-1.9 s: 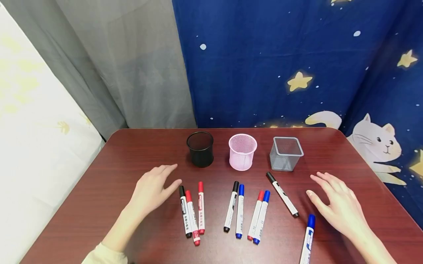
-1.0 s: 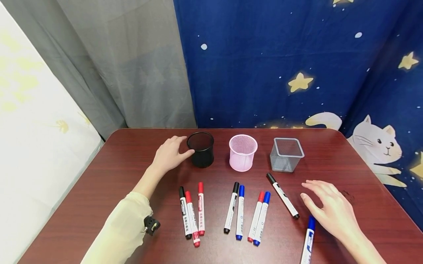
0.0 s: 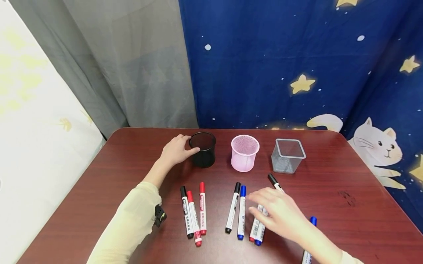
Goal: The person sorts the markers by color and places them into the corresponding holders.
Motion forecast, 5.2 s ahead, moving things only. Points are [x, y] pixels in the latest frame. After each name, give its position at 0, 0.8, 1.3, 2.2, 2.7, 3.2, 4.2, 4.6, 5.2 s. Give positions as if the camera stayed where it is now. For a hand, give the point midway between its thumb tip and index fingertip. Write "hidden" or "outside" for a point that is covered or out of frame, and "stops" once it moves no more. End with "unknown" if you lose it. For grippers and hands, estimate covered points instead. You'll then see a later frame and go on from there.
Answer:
black-capped white marker: [187, 212] [187, 212] [187, 212] [185, 212] [184, 212] [186, 214] [207, 198] [211, 167] [208, 138]
right hand: [244, 206] [196, 222] [185, 227] [183, 227] [184, 228] [182, 227] [197, 201] [204, 164] [202, 132]

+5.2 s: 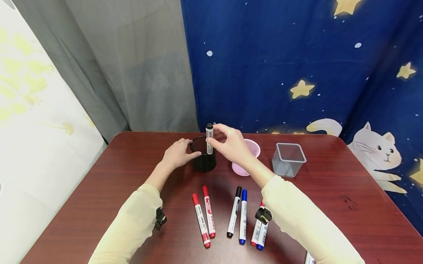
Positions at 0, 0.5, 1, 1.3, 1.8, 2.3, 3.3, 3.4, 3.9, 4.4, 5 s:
black-capped white marker: [210, 142] [208, 133] [208, 134] [209, 136] [208, 145] [204, 146] stops
right hand: [204, 135] [202, 125] [201, 126] [202, 128] [206, 129] [211, 134] [224, 199] [226, 204] [229, 222] stops

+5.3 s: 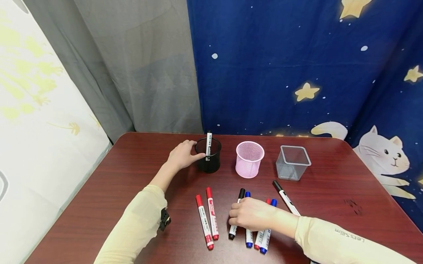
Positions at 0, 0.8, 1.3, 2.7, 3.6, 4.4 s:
black-capped white marker: [237, 214] [228, 208] [231, 177] [221, 129] [218, 129] [214, 140]
right hand: [232, 223] [222, 211] [225, 177] [217, 125] [214, 123] [210, 129]

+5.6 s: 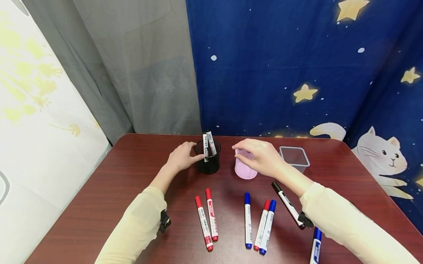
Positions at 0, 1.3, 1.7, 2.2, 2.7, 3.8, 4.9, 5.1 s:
black-capped white marker: [288, 205] [288, 205] [286, 204] [287, 206] [284, 202] [273, 188] [231, 156] [227, 151]
right hand: [231, 153] [285, 209] [285, 214] [285, 214] [281, 208] [270, 191] [227, 152] [223, 147]

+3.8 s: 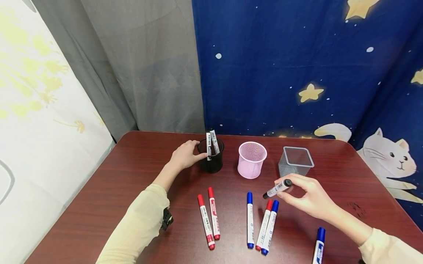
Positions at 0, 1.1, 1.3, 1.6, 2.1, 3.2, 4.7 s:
black-capped white marker: [278, 189] [235, 156] [231, 151] [226, 144] [220, 134] [213, 131] [209, 147]
right hand: [274, 192] [231, 152] [227, 147] [222, 139] [214, 130] [208, 125] [223, 125]

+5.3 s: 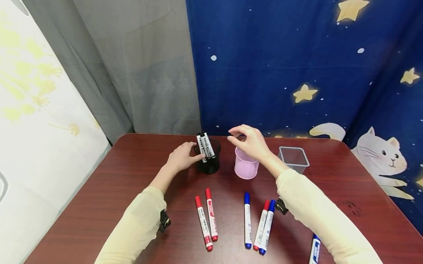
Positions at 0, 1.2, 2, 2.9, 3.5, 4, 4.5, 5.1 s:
left hand: [196, 150] [196, 150] [193, 151] [192, 179] [195, 188] [193, 190] [195, 202] [202, 226]
right hand: [225, 135] [255, 156] [256, 161] [255, 160] [256, 159] [254, 156] stops

